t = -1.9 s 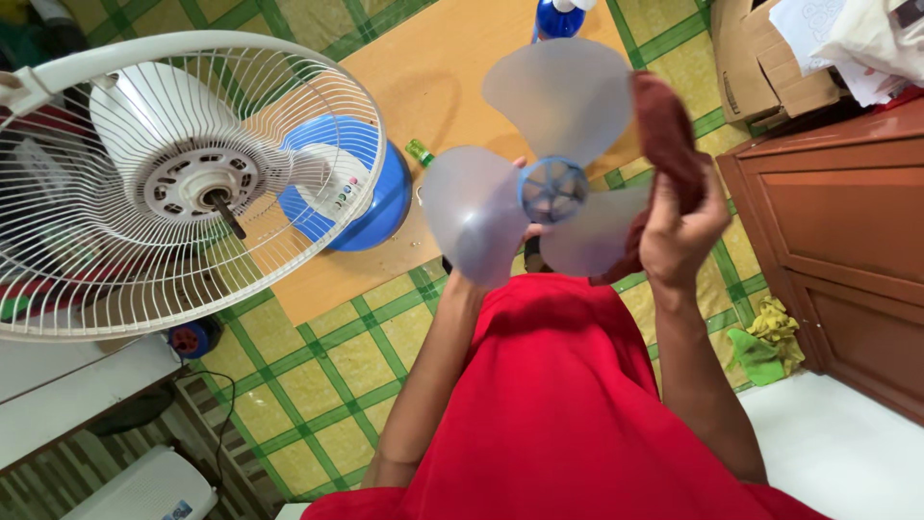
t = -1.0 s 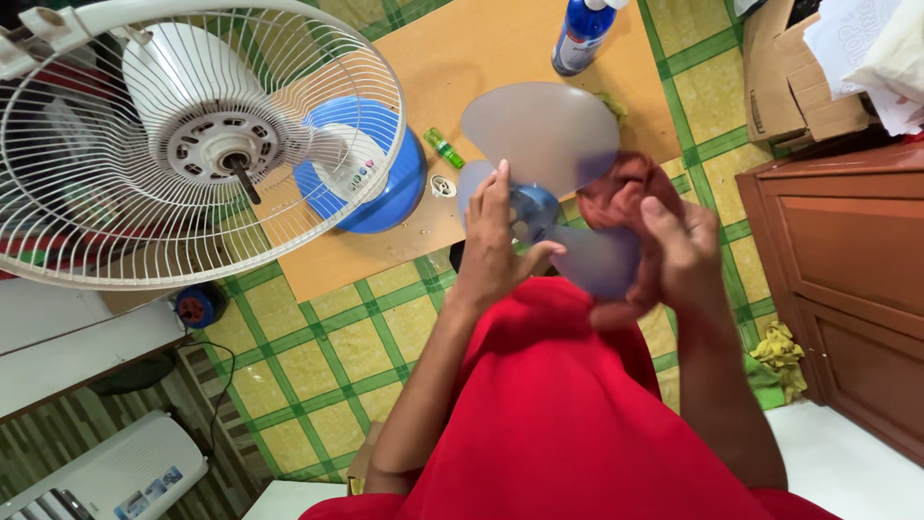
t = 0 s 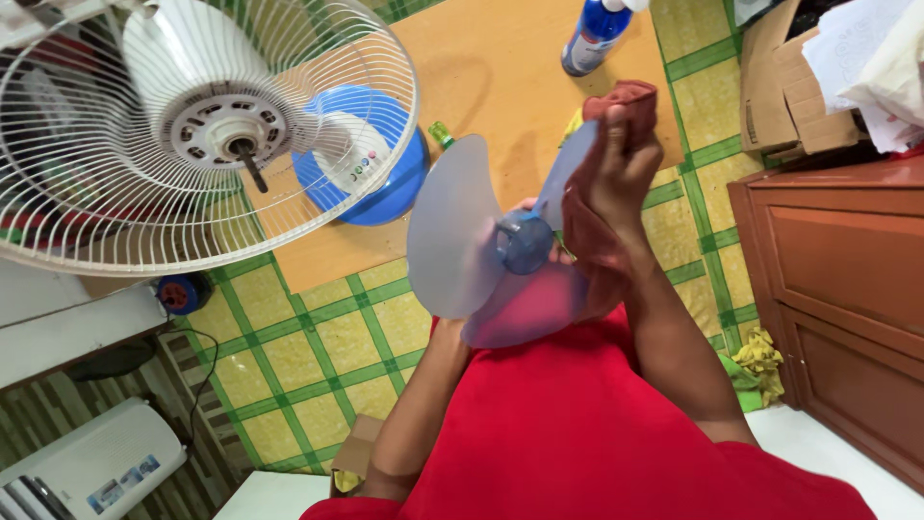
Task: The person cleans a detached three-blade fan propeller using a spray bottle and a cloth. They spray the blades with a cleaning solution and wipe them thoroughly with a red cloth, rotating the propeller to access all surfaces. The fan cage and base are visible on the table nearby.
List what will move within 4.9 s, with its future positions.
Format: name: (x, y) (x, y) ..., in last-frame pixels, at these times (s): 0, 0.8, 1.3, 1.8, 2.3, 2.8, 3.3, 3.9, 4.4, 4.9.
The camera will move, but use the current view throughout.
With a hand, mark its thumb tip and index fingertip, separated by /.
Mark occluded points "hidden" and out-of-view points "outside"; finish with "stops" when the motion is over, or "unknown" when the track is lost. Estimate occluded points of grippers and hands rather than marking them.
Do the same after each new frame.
translucent three-blade fan propeller: (523, 241) (512, 239) (486, 236) (502, 228) (496, 201) (520, 175) (535, 163) (520, 149) (504, 101) (509, 81)
dark red cloth: (603, 181) (604, 229) (586, 230) (596, 182) (545, 243) (541, 252) (552, 293) (593, 250) (657, 223) (643, 199)
left hand: (490, 217)/(544, 205) (481, 213)/(541, 205) (460, 210)/(516, 196) (470, 206)/(524, 189) (467, 183)/(507, 156) (494, 171)/(520, 147) (526, 178)/(521, 144) (540, 156)/(506, 127) (529, 108)/(475, 85) (532, 104)/(481, 75)
right hand: (617, 109)/(601, 114) (596, 197)/(588, 208) (576, 217)/(573, 214) (590, 188)/(591, 199) (507, 269)/(534, 270) (524, 282)/(548, 233) (559, 269)/(548, 297) (586, 245)/(600, 227) (649, 207)/(665, 199) (633, 188)/(643, 187)

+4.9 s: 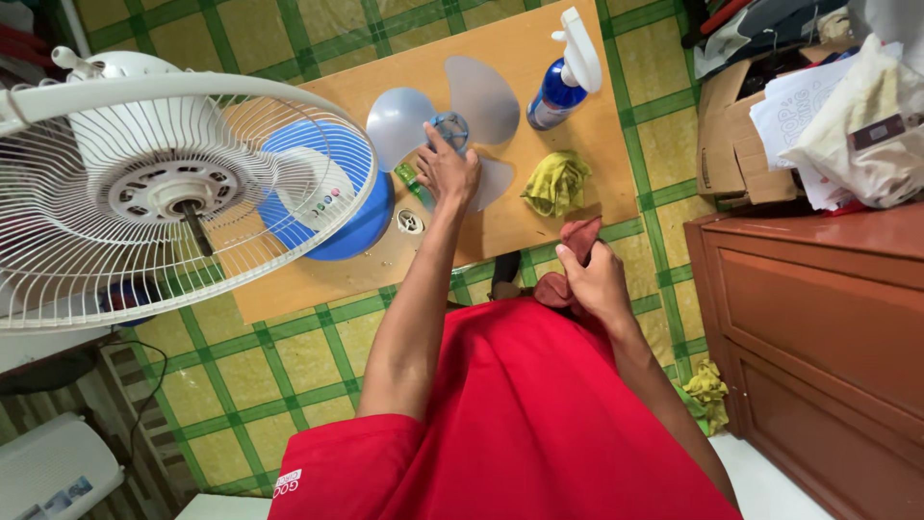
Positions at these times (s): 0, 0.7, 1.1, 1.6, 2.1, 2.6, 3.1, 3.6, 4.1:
dark red cloth: (572, 257) (524, 237) (455, 224) (299, 165) (273, 155) (116, 223) (348, 240) (332, 237) (452, 266)
white desk fan with cage and blue base: (178, 192) (178, 192) (178, 192) (178, 192) (183, 182) (181, 162) (195, 188) stops
left hand: (474, 153)/(423, 123) (458, 213)/(457, 214) (376, 257)/(379, 253) (154, 303)/(96, 302) (139, 282)/(133, 261) (152, 284)/(142, 261) (141, 283)/(132, 261) (138, 290)/(130, 269) (175, 295)/(132, 290)
right hand: (562, 248)/(573, 244) (515, 228)/(519, 221) (440, 257)/(444, 235) (268, 181)/(272, 159) (257, 146)/(272, 118) (46, 247)/(38, 217) (286, 226)/(291, 213) (309, 237)/(305, 214) (449, 254)/(452, 237)

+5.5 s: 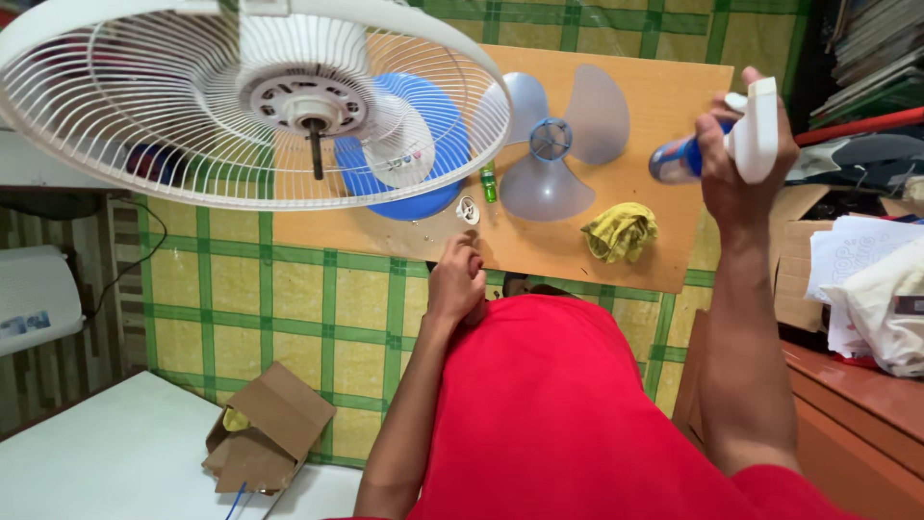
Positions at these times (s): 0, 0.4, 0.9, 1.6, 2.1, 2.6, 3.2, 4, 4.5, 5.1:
translucent three-blade fan propeller: (550, 139) (550, 139) (574, 169) (587, 189) stops
dark red cloth: (474, 282) (492, 263) (476, 272) (470, 302) (509, 251) (447, 253) (425, 245) (463, 221) (461, 225) (440, 234)
blue spray bottle: (707, 149) (664, 301) (681, 296) (595, 261) (592, 365) (557, 359) (513, 336) (589, 332) (622, 309) (611, 293)
white round blade cap: (468, 209) (468, 209) (468, 209) (468, 209) (468, 209) (419, 228) (382, 219) (502, 151) (534, 111) (534, 111)
left hand: (480, 268)/(476, 252) (527, 238)/(542, 185) (542, 254)/(564, 219) (470, 288)/(467, 277) (507, 262)/(520, 237) (437, 269)/(439, 239) (420, 256)/(422, 235) (513, 185)/(511, 186) (506, 202)/(504, 197) (478, 183)/(473, 184)
right hand: (707, 128)/(740, 87) (627, 255)/(638, 222) (669, 238)/(665, 213) (562, 234)/(560, 214) (564, 342)/(569, 322) (527, 347)/(532, 319) (481, 337)/(484, 311) (561, 331)/(575, 302) (593, 316)/(601, 285) (584, 303)/(591, 276)

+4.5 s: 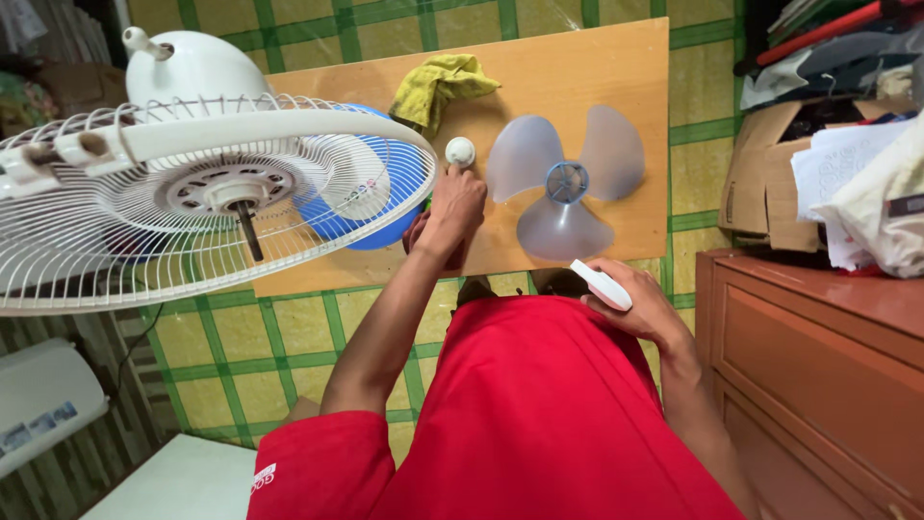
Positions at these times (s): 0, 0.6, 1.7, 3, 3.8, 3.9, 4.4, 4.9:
dark red cloth: (436, 238) (418, 252) (498, 239) (485, 252) (481, 256) (479, 256) (475, 248) (466, 260)
blue spray bottle: (609, 292) (597, 282) hidden (604, 283) (616, 299) (631, 299) (647, 249) (577, 216)
left hand: (474, 204)/(472, 199) (442, 193)/(437, 194) (518, 243)/(515, 223) (514, 262)/(500, 249) (484, 242)/(471, 235) (480, 238)/(467, 230) (471, 230)/(461, 223) (457, 242)/(447, 237)

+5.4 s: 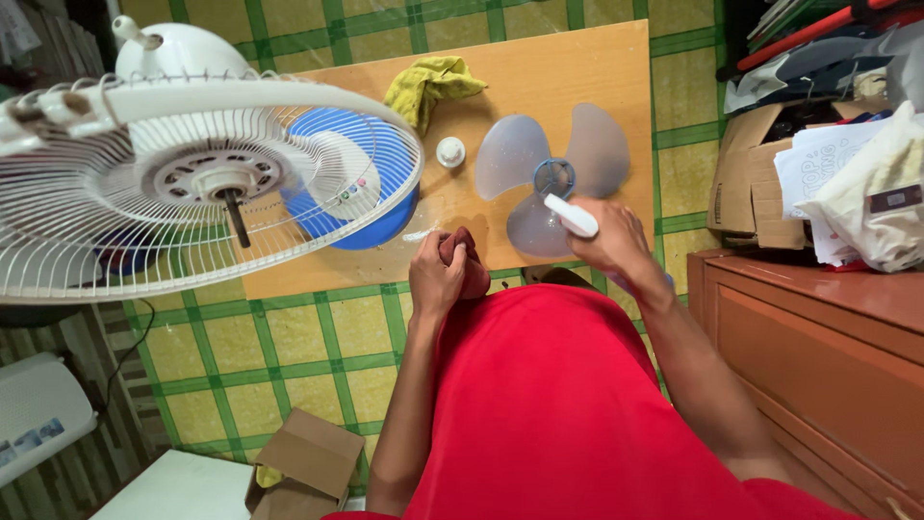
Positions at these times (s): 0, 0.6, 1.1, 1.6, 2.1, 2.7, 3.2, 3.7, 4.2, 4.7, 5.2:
translucent three-blade fan propeller: (553, 178) (553, 178) (553, 178) (553, 178) (553, 178) (572, 173) (548, 165) (537, 156) (541, 164) (542, 166) (548, 169)
dark red cloth: (465, 260) (480, 251) (507, 256) (584, 245) (602, 235) (590, 237) (568, 250) (563, 235) (529, 252) (573, 245) (583, 243)
blue spray bottle: (595, 235) (669, 109) (623, 52) (595, 85) stops
left hand: (462, 243)/(451, 237) (476, 230)/(468, 225) (496, 244)/(490, 238) (557, 224)/(567, 224) (523, 260)/(502, 213) (477, 181)/(466, 172) (466, 190)/(465, 185) stops
right hand: (570, 233)/(569, 217) (663, 78)/(683, 54) (612, 16)/outside (602, 204)/(607, 170) (584, 228)/(601, 203) (565, 232)/(564, 213) (518, 246)/(511, 227) (525, 224)/(530, 202) (493, 229)/(505, 206) (554, 228)/(571, 206) (552, 226)/(563, 205)

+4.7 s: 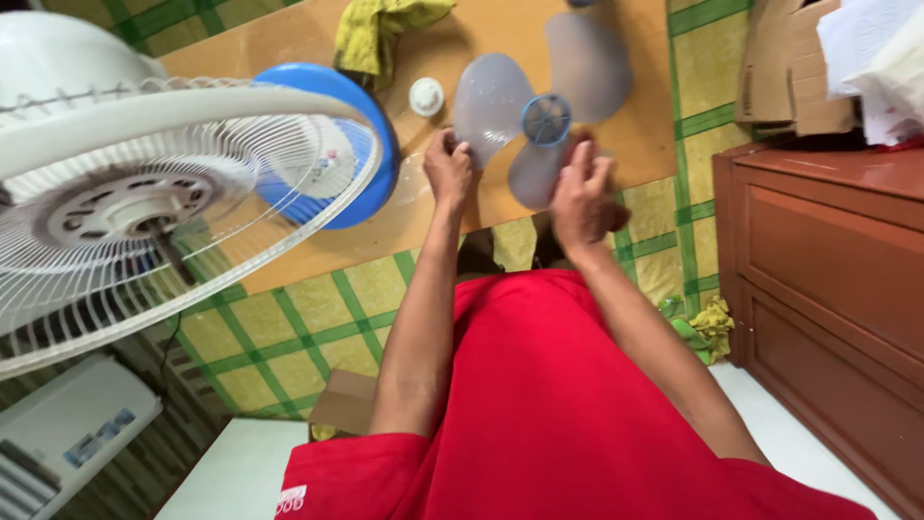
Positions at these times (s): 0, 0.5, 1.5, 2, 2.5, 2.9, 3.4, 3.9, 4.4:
dark red cloth: (592, 188) (603, 184) (563, 193) (611, 199) (587, 200) (574, 205) (602, 194) (609, 184) (614, 184)
right hand: (568, 171)/(586, 143) (565, 169)/(576, 144) (515, 179)/(521, 144) (570, 189)/(577, 158) (540, 202)/(524, 170) (533, 213)/(518, 182) (571, 187)/(577, 157) (576, 176)/(589, 143) (569, 173)/(579, 139)

